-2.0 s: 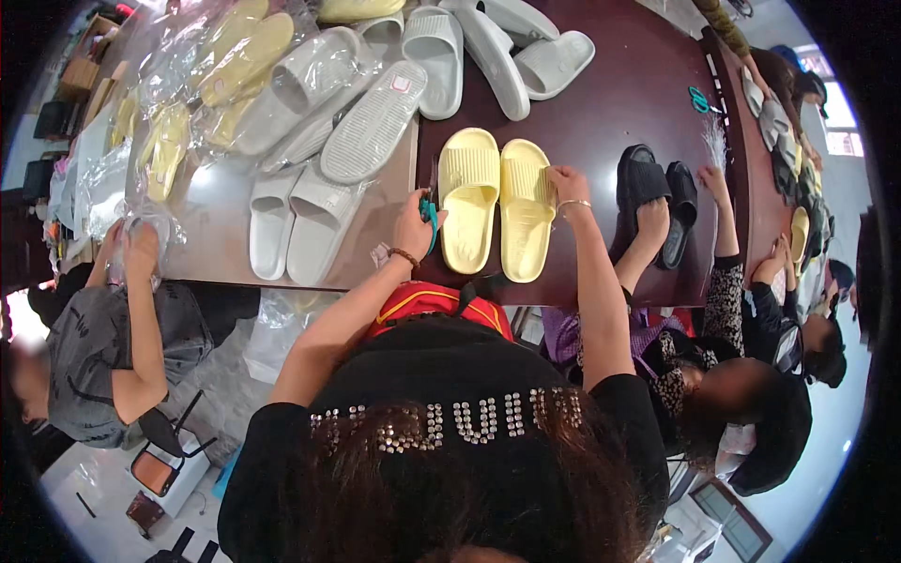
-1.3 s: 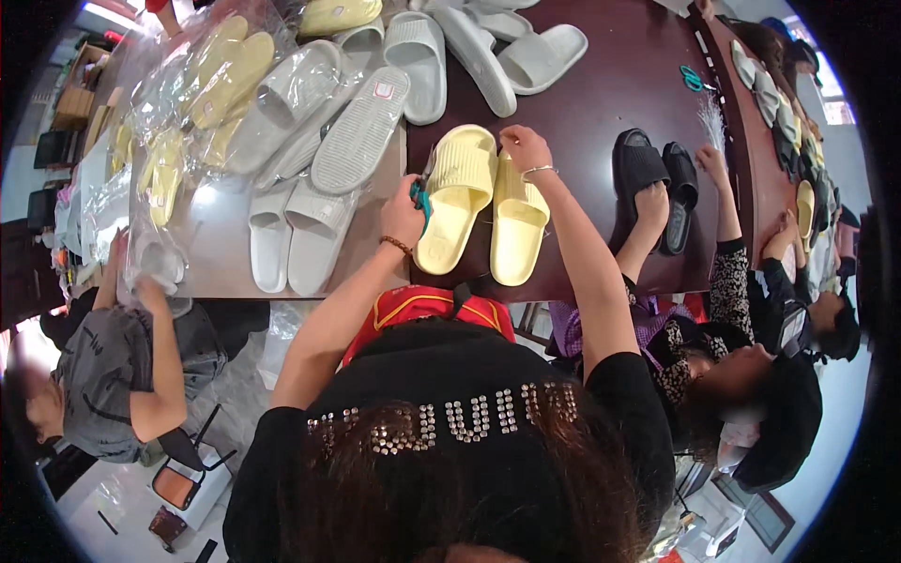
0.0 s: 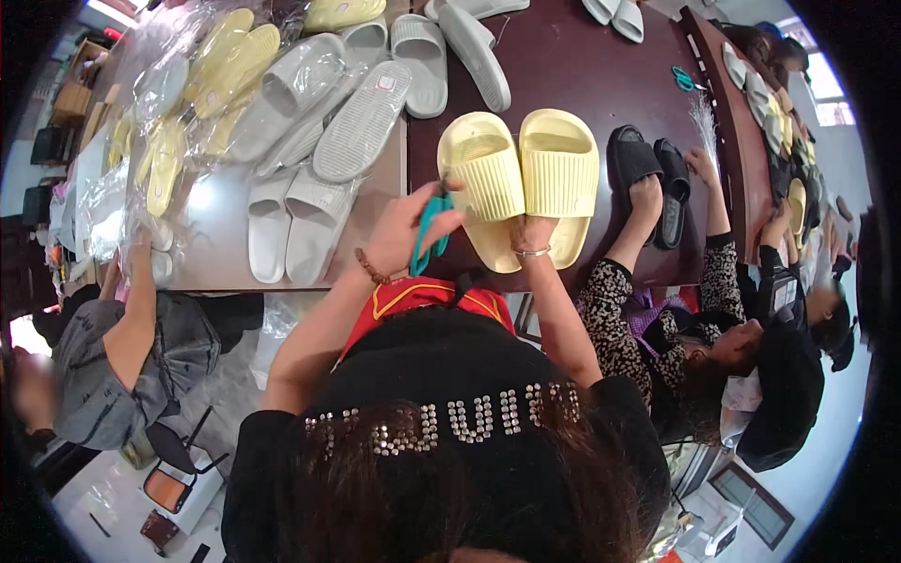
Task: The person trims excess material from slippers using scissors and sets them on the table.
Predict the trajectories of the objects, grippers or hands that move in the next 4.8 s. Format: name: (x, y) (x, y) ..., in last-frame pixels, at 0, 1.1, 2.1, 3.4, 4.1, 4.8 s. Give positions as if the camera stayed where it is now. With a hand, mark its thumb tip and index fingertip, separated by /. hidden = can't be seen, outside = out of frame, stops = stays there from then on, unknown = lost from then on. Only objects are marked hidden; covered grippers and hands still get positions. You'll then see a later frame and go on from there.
teal-handled scissors: (431, 225) (354, 205) (323, 199) (410, 178) (406, 179) (404, 166)
yellow slipper: (483, 187) (449, 223) (456, 226) (454, 226) (440, 240) (443, 253)
yellow slipper: (558, 183) (504, 200) (507, 210) (512, 186) (497, 191) (501, 192)
left hand: (455, 214)/(452, 186) (366, 185)/(367, 165) (329, 196)/(319, 174) (428, 188)/(424, 150) (420, 203)/(430, 147) (436, 192)/(425, 142)
right hand: (516, 199)/(528, 175) (481, 237)/(495, 218) (467, 269)/(465, 253) (469, 206)/(479, 178) (454, 214)/(453, 184) (534, 202)/(537, 171)

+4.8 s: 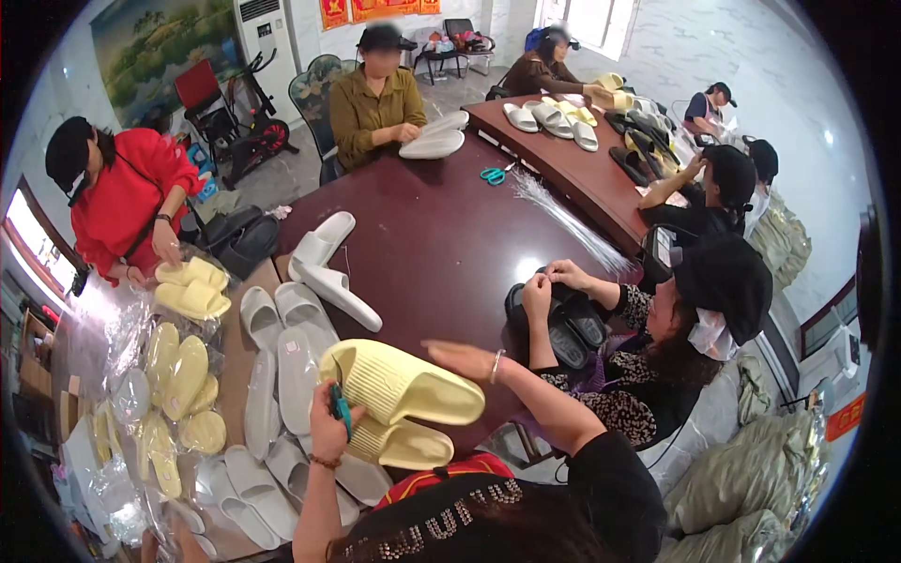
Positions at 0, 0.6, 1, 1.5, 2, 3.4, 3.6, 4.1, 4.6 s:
teal-handled scissors: (339, 403) (279, 355) (348, 344) (395, 337) (401, 373) (288, 466) (280, 445) (229, 416) (280, 458)
yellow slipper: (394, 442) (370, 363) (397, 366) (426, 369) (446, 287) (435, 289) stops
yellow slipper: (403, 383) (338, 303) (396, 315) (430, 312) (472, 252) (467, 270) stops
clear plastic bag: (284, 388) (284, 388) (284, 388) (284, 388) (284, 388) (309, 377) (308, 374) (298, 332) (342, 417)
light grey slipper: (300, 377) (300, 377) (300, 377) (300, 377) (300, 377) (325, 360) (325, 359) (287, 314) (326, 391)
light grey slipper: (262, 401) (262, 401) (262, 401) (262, 401) (262, 401) (262, 401) (262, 401) (293, 350) (351, 431)
left hand: (369, 408)/(343, 381) (295, 348)/(278, 336) (364, 342)/(343, 328) (410, 341)/(391, 327) (403, 373)/(394, 356) (295, 459)/(273, 460) (286, 437)/(262, 439) (242, 404)/(225, 398) (291, 451)/(269, 449)
right hand: (437, 373)/(427, 352) (390, 442)/(379, 424) (446, 376)/(447, 368) (443, 353)/(433, 332) (464, 282)/(478, 271) (339, 416)/(324, 379) (342, 410)/(324, 383) (346, 320)/(347, 315) (390, 371)/(399, 362)

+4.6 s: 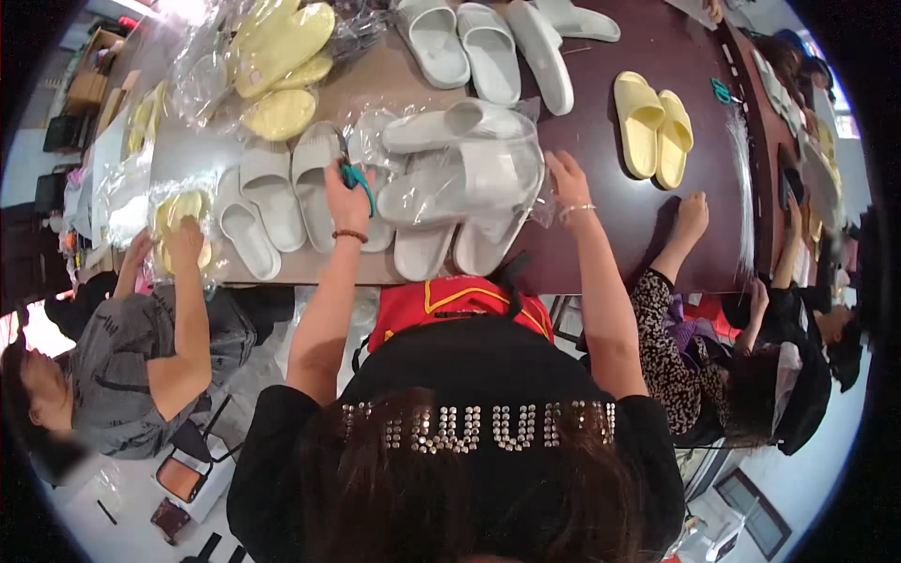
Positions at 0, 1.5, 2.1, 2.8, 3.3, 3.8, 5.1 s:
teal-handled scissors: (351, 173) (352, 191) (436, 227) (420, 237) (414, 220) (401, 237) (438, 187)
clear plastic bag: (450, 165) (617, 35) (121, 184) hidden hidden hidden hidden
light grey slipper: (458, 127) (490, 103) (506, 97) (526, 91) (508, 107) (511, 135) (518, 169)
light grey slipper: (458, 186) (487, 149) (487, 149) (487, 149) (487, 149) (487, 149) (472, 235)
left hand: (371, 170)/(343, 157) (364, 181)/(357, 167) (453, 237)/(435, 214) (435, 246)/(422, 221) (431, 225)/(421, 203) (418, 239)/(407, 215) (457, 204)/(441, 170)

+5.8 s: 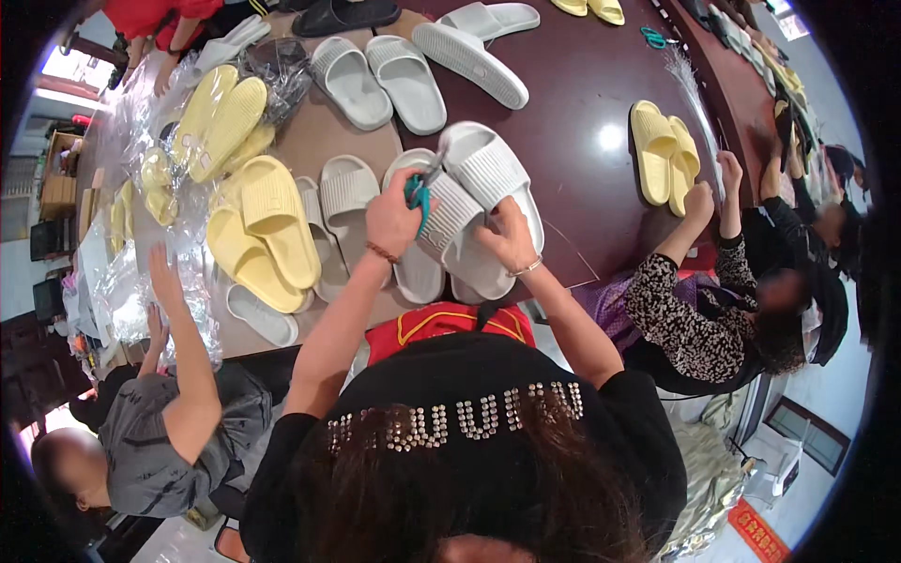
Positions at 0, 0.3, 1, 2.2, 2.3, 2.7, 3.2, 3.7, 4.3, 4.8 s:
teal-handled scissors: (420, 191) (396, 189) (418, 198) (429, 206) (393, 196) (428, 209) (447, 214) (420, 235) (235, 190) (410, 213)
light grey slipper: (493, 180) (501, 190) (548, 179) (546, 174) (541, 176) (535, 174) (511, 188) (490, 197) (310, 89) (490, 182)
light grey slipper: (459, 232) (457, 230) (490, 212) (486, 215) (478, 218) (480, 224) (486, 250) (463, 263) (346, 160) (471, 254)
left hand: (437, 200)/(415, 173) (416, 185)/(399, 168) (433, 190)/(428, 172) (437, 180)/(458, 169) (409, 175)/(426, 152) (450, 215)/(438, 174) (474, 220)/(456, 187) (447, 221)/(441, 200) (248, 170)/(246, 150) (439, 209)/(430, 180)
right hand: (480, 224)/(489, 204) (487, 216)/(493, 207) (520, 206)/(527, 185) (528, 233)/(526, 207) (533, 234)/(526, 207) (522, 218)/(525, 197) (513, 223)/(510, 207) (487, 235)/(481, 216) (463, 266)/(455, 250) (532, 195)/(532, 183)

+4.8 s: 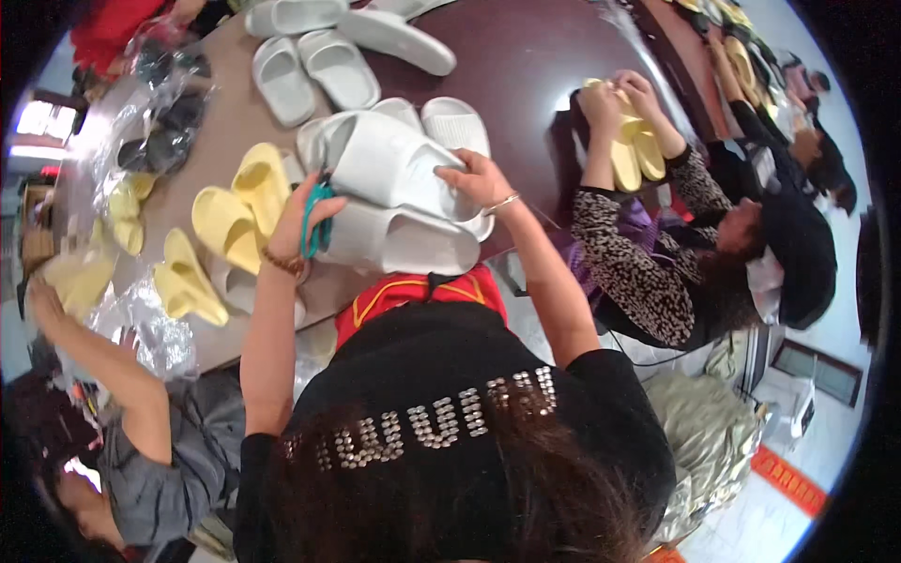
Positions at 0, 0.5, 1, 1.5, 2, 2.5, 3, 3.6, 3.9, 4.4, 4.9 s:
teal-handled scissors: (317, 211) (296, 235) (389, 211) (363, 235) (365, 243) (354, 242) (371, 233) (456, 248) (389, 185) (385, 194) (381, 169)
light grey slipper: (401, 166) (464, 125) (465, 114) (620, 108) stops
light grey slipper: (394, 239) (375, 204) (430, 170) (585, 113) stops
light grey slipper: (397, 115) (397, 115) (397, 115) (397, 115) (432, 140) (484, 171) (450, 211) (454, 204) (459, 201) (443, 193) (432, 192)
light grey slipper: (456, 129) (456, 129) (456, 129) (456, 129) (485, 140) (543, 156) (501, 180) (506, 185) (508, 183) (493, 186) (498, 184)
left hand: (339, 202)/(334, 177) (301, 219)/(296, 205) (385, 194)/(376, 179) (375, 223)/(368, 201) (377, 250)/(364, 231) (370, 245)/(355, 223) (387, 236)/(375, 211) (458, 260)/(455, 246) (412, 173)/(414, 151) (402, 195)/(393, 177) (396, 173)/(383, 151)
right hand: (441, 171)/(445, 160) (455, 177)/(470, 154) (451, 207)/(454, 164) (565, 96)/(561, 94) (447, 144)/(470, 139) (520, 172)/(528, 164) (494, 222)/(509, 217) (502, 224)/(501, 220) (490, 240)/(487, 235) (457, 125)/(460, 122) (439, 82)/(444, 85)

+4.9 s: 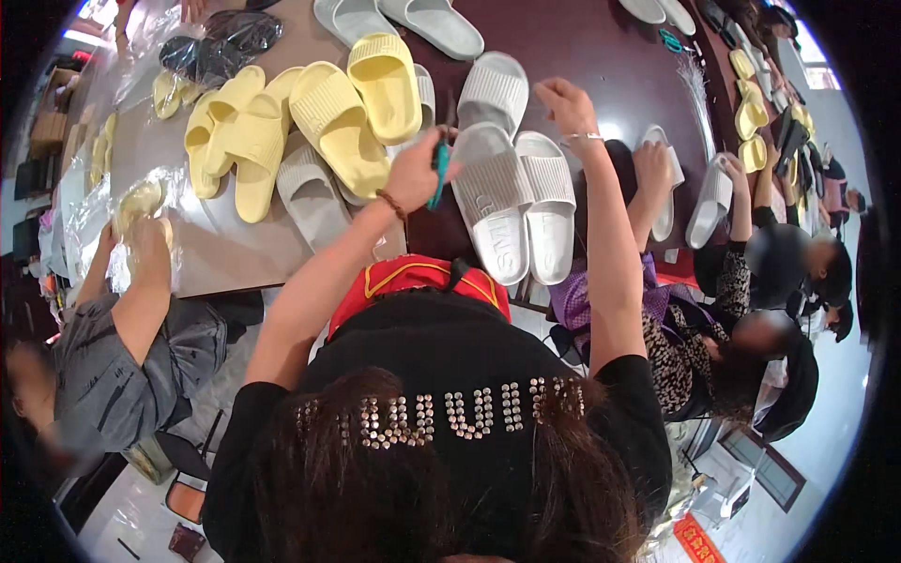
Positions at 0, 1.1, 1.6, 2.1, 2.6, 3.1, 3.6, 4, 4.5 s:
teal-handled scissors: (442, 155) (496, 168) (389, 142) (392, 201) (389, 233) (346, 139) (283, 133) (311, 150) (240, 257)
light grey slipper: (493, 201) (492, 230) (484, 213) (452, 203) (543, 155) (565, 143) stops
light grey slipper: (546, 205) (546, 205) (610, 186) (534, 174) (586, 119) (594, 108) stops
yellow slipper: (384, 87) (384, 87) (384, 87) (384, 87) (384, 87) (393, 87) (508, 105) (495, 147) (490, 149)
yellow slipper: (338, 129) (338, 129) (338, 129) (338, 129) (338, 129) (338, 128) (360, 120) (406, 134) (406, 134)
left hand: (457, 166)/(450, 136) (497, 181)/(501, 152) (426, 164)/(425, 130) (414, 194)/(398, 171) (408, 238)/(400, 214) (361, 136)/(337, 124) (303, 122)/(283, 112) (331, 141)/(313, 127) (247, 263)/(238, 234)
right hand: (535, 88)/(536, 92) (574, 211)/(588, 185) (584, 207)/(606, 195) (488, 228)/(517, 187) (595, 139)/(603, 144) (412, 113)/(429, 87) (541, 158)/(557, 142) (488, 183)/(502, 161) (456, 160)/(489, 150)

